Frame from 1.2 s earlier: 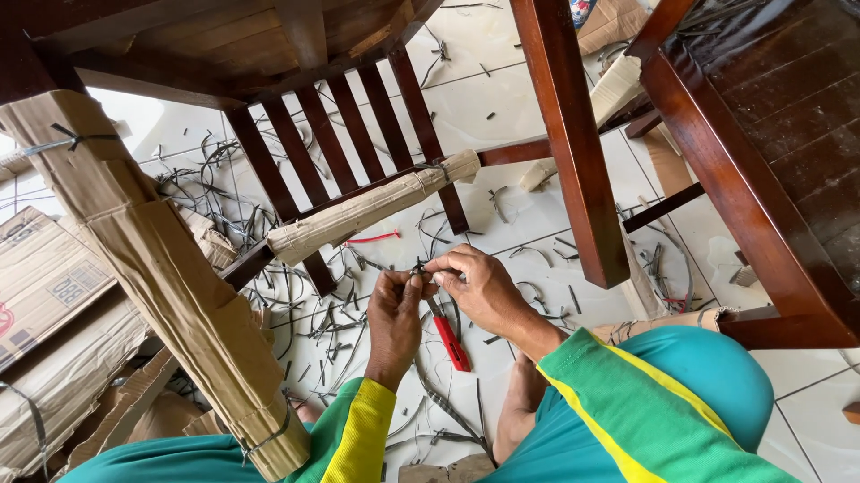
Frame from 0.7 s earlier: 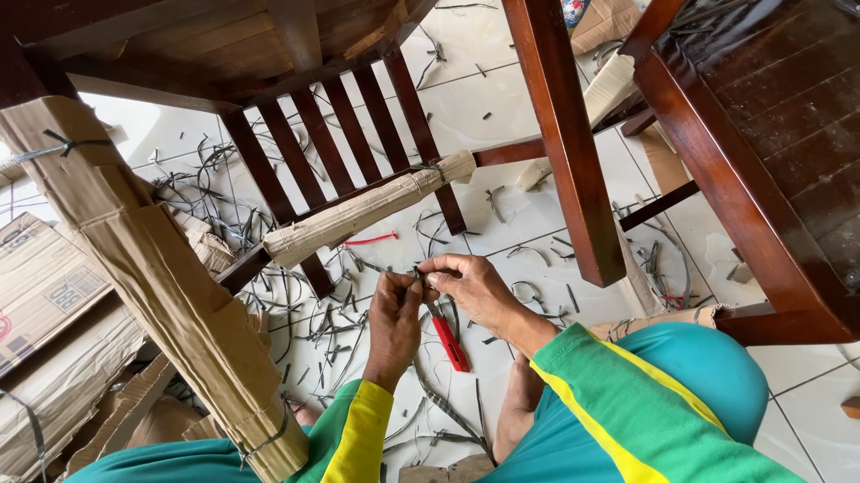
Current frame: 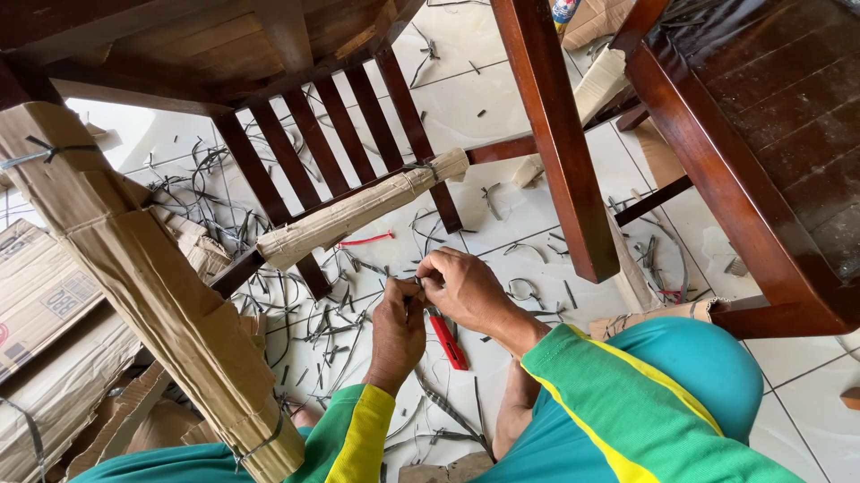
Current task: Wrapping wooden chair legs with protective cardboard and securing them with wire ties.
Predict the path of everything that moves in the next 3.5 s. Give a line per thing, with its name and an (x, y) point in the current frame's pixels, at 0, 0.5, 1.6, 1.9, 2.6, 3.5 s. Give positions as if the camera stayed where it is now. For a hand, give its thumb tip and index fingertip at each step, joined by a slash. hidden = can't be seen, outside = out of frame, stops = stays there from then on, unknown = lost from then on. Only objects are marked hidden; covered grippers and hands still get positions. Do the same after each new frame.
left hand: (414, 297)/(417, 294) (415, 290)/(415, 288) (414, 291)/(415, 288) (414, 291)/(414, 287) (425, 289)/(431, 291) (448, 305)/(451, 301)
right hand: (426, 282)/(424, 277) (427, 278)/(420, 275) (432, 280)/(429, 279) (421, 287)/(422, 282) (423, 265)/(430, 269) (427, 262)/(434, 265)

